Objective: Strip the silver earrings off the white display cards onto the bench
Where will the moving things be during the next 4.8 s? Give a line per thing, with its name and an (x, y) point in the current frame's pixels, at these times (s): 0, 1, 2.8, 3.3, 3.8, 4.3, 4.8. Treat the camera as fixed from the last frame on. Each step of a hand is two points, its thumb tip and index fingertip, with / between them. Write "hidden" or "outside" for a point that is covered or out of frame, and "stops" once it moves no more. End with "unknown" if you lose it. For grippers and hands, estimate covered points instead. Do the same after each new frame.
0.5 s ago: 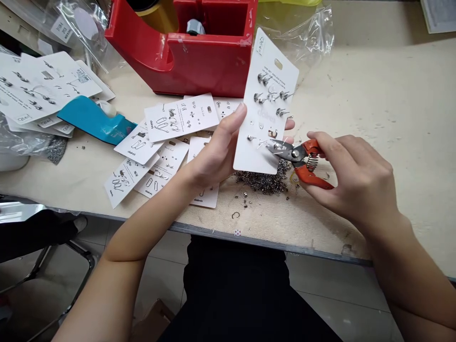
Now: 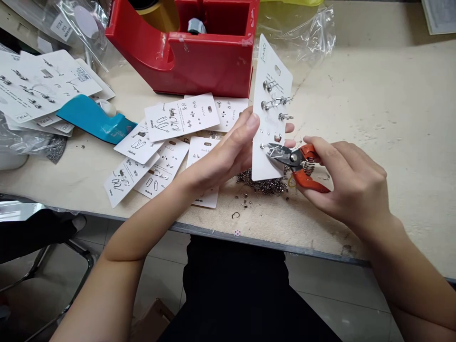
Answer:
red-handled cutting pliers: (299, 161) (294, 170) hidden hidden hidden (372, 106) (340, 135)
white earring display card: (271, 107) (270, 104) (176, 117) stops
yellow rubber band: hidden (293, 191) hidden hidden hidden hidden (320, 162)
left hand: (236, 113)/(274, 103) (272, 118)/(282, 117) (418, 151)/(452, 130) outside outside (252, 51)/(246, 58) (229, 99)/(254, 89)
right hand: (306, 169)/(302, 144) (296, 182)/(286, 166) (341, 120)/(346, 106) unknown

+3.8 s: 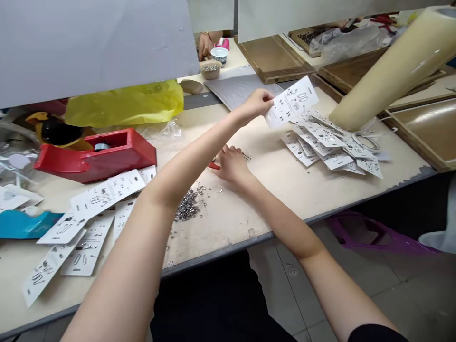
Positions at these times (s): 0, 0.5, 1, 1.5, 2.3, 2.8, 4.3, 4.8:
red-handled cutting pliers: hidden (217, 153) (198, 173) (195, 180) (203, 176) (195, 168) (185, 166) (179, 178)
white earring display card: (291, 102) (100, 185) (72, 195) (97, 183) (151, 190) (149, 195) (100, 204) (122, 208)
yellow rubber band: hidden hidden (198, 190) (195, 194) (207, 189) (205, 179) (195, 183) (183, 194)
left hand: (271, 108)/(276, 110) (114, 166)/(117, 167) (119, 183)/(124, 177) (139, 183)/(128, 162) (182, 198)/(184, 196) (158, 193)/(154, 191) (141, 215)/(173, 182) (148, 218)/(184, 197)

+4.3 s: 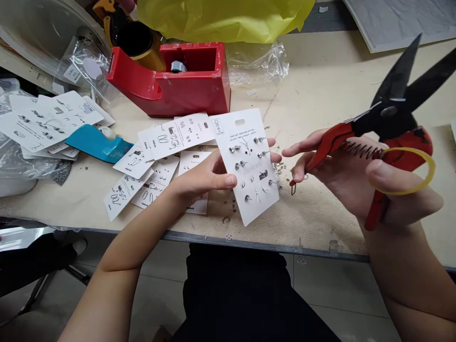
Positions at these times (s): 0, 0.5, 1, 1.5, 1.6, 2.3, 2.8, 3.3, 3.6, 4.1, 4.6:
red-handled cutting pliers: (381, 123) (380, 150) (315, 161) (285, 169) (286, 170) (278, 166) (277, 171) (279, 173) (276, 174) (277, 175) (334, 124)
white earring display card: (247, 165) (255, 182) (201, 129) (216, 140) (218, 142) (223, 138) (225, 140) (230, 137) (225, 130) (226, 130) (223, 125)
yellow rubber band: (404, 171) (393, 194) hidden hidden hidden hidden (289, 192) (289, 196) (284, 197) (282, 193) hidden
left hand: (245, 188)/(273, 143) (253, 194)/(284, 172) (167, 121)/(222, 93) (206, 158)/(245, 110) (216, 167)/(247, 111) (223, 156)/(244, 112) (231, 162)/(245, 114) (249, 174)/(245, 114) (246, 182)/(239, 110) (245, 170)/(240, 110) (235, 148)/(237, 107)
right hand: (360, 161)/(310, 151) (348, 182)/(299, 162) (300, 176)/(297, 142) (283, 176)/(283, 148) (284, 175)/(281, 151) (283, 177)/(275, 172) (273, 189)/(276, 193) (272, 191)/(274, 193) (268, 192)/(278, 197) (266, 191)/(289, 197) (323, 134)/(338, 122)

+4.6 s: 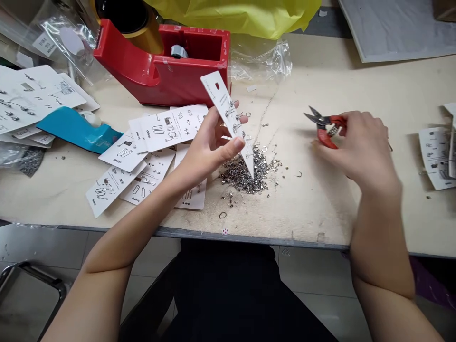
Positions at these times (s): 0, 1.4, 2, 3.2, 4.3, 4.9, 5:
red-handled cutting pliers: (328, 126) (282, 154) (275, 166) (272, 166) (324, 115) stops
white earring display card: (228, 119) (215, 117) (229, 132) (225, 131) (185, 117) (180, 120) (181, 119)
left hand: (243, 142)/(241, 101) (195, 101)/(235, 101) (220, 122)/(248, 121) (224, 126)/(244, 111) (196, 146)/(186, 91) (183, 141)/(175, 98) (184, 140)/(175, 99)
right hand: (318, 135)/(330, 125) (288, 155)/(283, 143) (277, 166)/(275, 152) (279, 174)/(274, 168) (315, 129)/(324, 126) stops

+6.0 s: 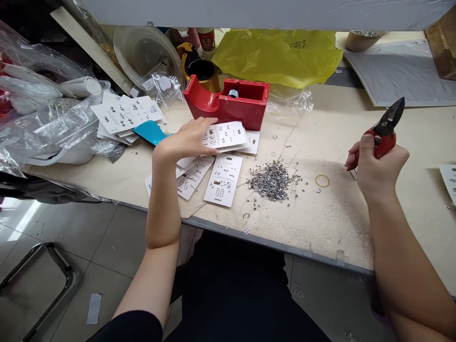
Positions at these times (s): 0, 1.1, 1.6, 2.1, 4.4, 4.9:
red-handled cutting pliers: (381, 135) (364, 148) (360, 147) (356, 146) (402, 133) (406, 131)
white earring display card: (224, 135) (180, 64) (223, 123) (214, 77) (209, 125) (209, 125)
left hand: (221, 151)/(219, 120) (158, 79)/(214, 73) (223, 143)/(218, 111) (195, 86)/(233, 87) unknown
right hand: (357, 134)/(356, 148) (346, 150)/(350, 158) unknown

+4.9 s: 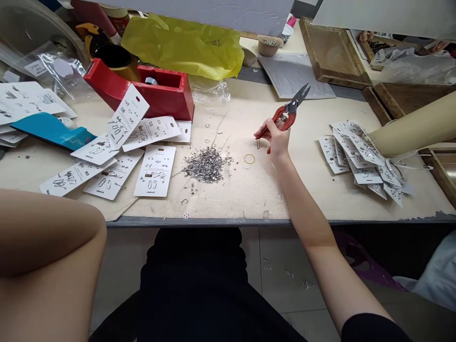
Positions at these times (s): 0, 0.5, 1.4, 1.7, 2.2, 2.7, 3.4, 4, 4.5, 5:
red-handled cutting pliers: (286, 115) (289, 122) (302, 113) (257, 121) (257, 125) (246, 126) (240, 149) (238, 151) (245, 145) (236, 152)
white earring display card: hidden hidden (265, 110) (224, 145) (219, 137) (211, 126) (178, 114) (189, 126) (186, 119) (185, 121)
right hand: (265, 114)/(266, 127) (288, 108)/(279, 111) (281, 120)/(283, 115) (241, 136)/(242, 132) (236, 134)/(230, 130) (231, 138)/(231, 144) (245, 155)/(242, 154) (236, 158)/(241, 159) (242, 153)/(243, 151) (240, 159)/(238, 156)

